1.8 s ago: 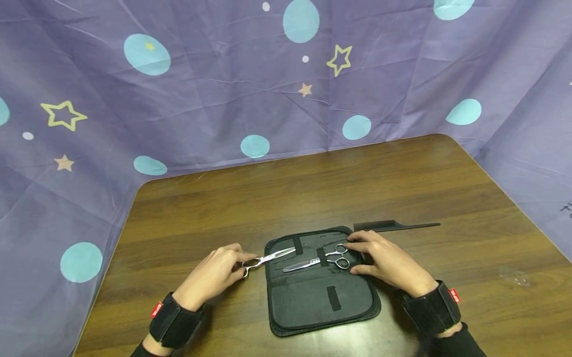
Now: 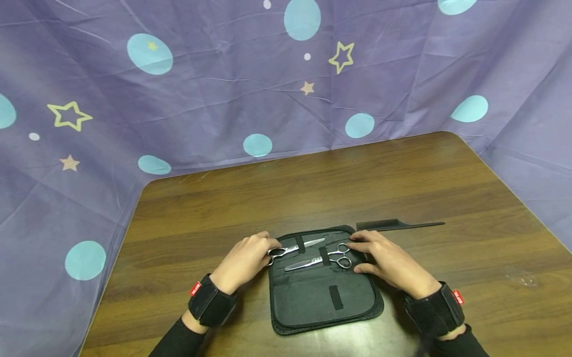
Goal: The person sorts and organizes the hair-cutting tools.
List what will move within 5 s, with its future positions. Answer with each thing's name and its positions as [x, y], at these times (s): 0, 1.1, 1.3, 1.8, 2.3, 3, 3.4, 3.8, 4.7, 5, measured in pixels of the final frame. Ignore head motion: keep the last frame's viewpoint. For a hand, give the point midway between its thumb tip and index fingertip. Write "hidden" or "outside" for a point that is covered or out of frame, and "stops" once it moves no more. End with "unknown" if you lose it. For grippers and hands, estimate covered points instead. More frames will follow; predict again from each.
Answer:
silver hair scissors: [294, 248] [302, 244] [305, 243] stops
left hand: [270, 252] [280, 249] [285, 248] [287, 246] [282, 247] [278, 254] [282, 255] [281, 255] [288, 260] [288, 267]

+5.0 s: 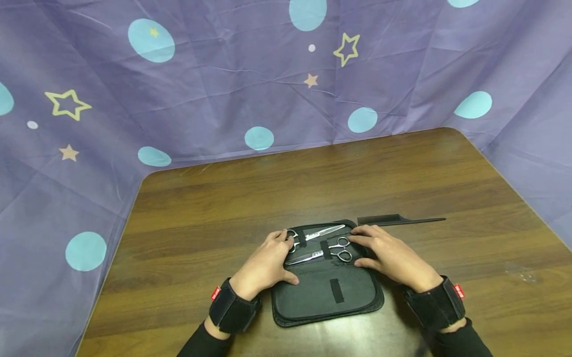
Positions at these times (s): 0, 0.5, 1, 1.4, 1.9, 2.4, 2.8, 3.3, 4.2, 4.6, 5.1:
black tail comb: [399, 220] [394, 220] [397, 220] [397, 221] [395, 220] [391, 220] [384, 220] [377, 219] [342, 237] [332, 243] [328, 242]
left hand: [290, 261] [289, 261] [289, 262] [289, 262] [289, 262] [289, 262] [289, 262] [291, 259] [313, 240] [315, 242] [306, 241]
right hand: [344, 249] [369, 222] [385, 220] [386, 222] [387, 217] [382, 215] [376, 215] [372, 216] [341, 235] [334, 239] [331, 238]

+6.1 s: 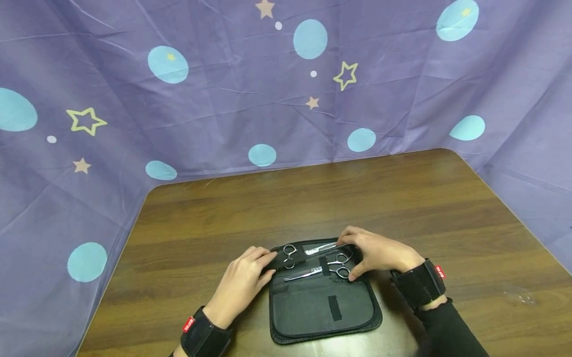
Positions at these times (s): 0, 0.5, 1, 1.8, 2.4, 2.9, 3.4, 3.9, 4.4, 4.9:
black tail comb: [305, 258] [285, 276] [278, 293] [274, 306] [277, 308] [285, 307] [297, 304] [307, 304] [318, 303] [324, 304]
left hand: [269, 262] [256, 275] [248, 294] [244, 304] [250, 307] [256, 303] [264, 306] [274, 306] [286, 307] [294, 306]

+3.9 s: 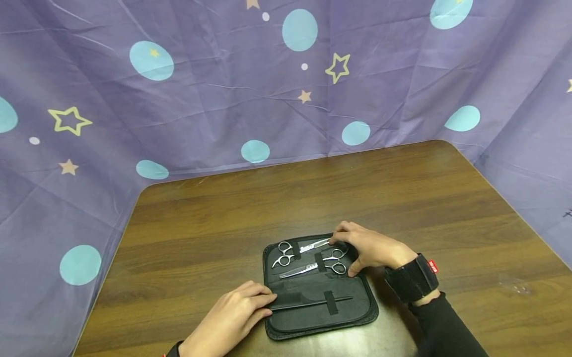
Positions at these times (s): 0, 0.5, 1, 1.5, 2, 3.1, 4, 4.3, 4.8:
black tail comb: [302, 301] [314, 300] stops
left hand: [268, 305] [280, 306] [289, 304] [290, 308] [283, 316] [286, 272] stops

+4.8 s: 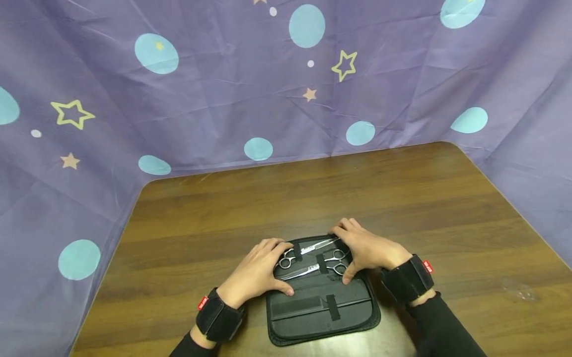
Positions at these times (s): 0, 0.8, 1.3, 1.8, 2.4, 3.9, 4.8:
black zippered tool case: [321, 288] [320, 285] [320, 285] [319, 283] [316, 273] [306, 256] [305, 255]
left hand: [287, 269] [284, 263] [285, 259] [276, 260] [274, 251] [265, 244] [280, 258]
right hand: [330, 258] [324, 245] [327, 246] [328, 246] [326, 237] [331, 237] [318, 253]

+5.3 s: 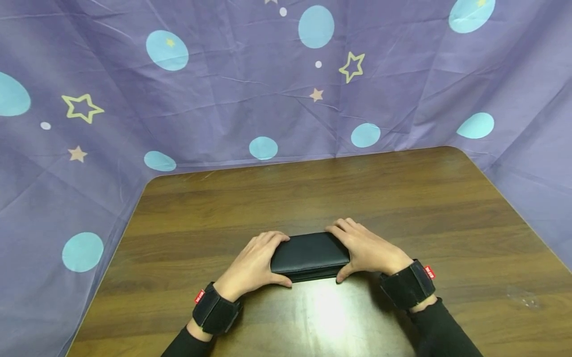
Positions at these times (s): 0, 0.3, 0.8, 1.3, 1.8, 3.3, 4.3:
right hand: [323, 255] [323, 255] [323, 253] [335, 231] [346, 236] [353, 242] [355, 240]

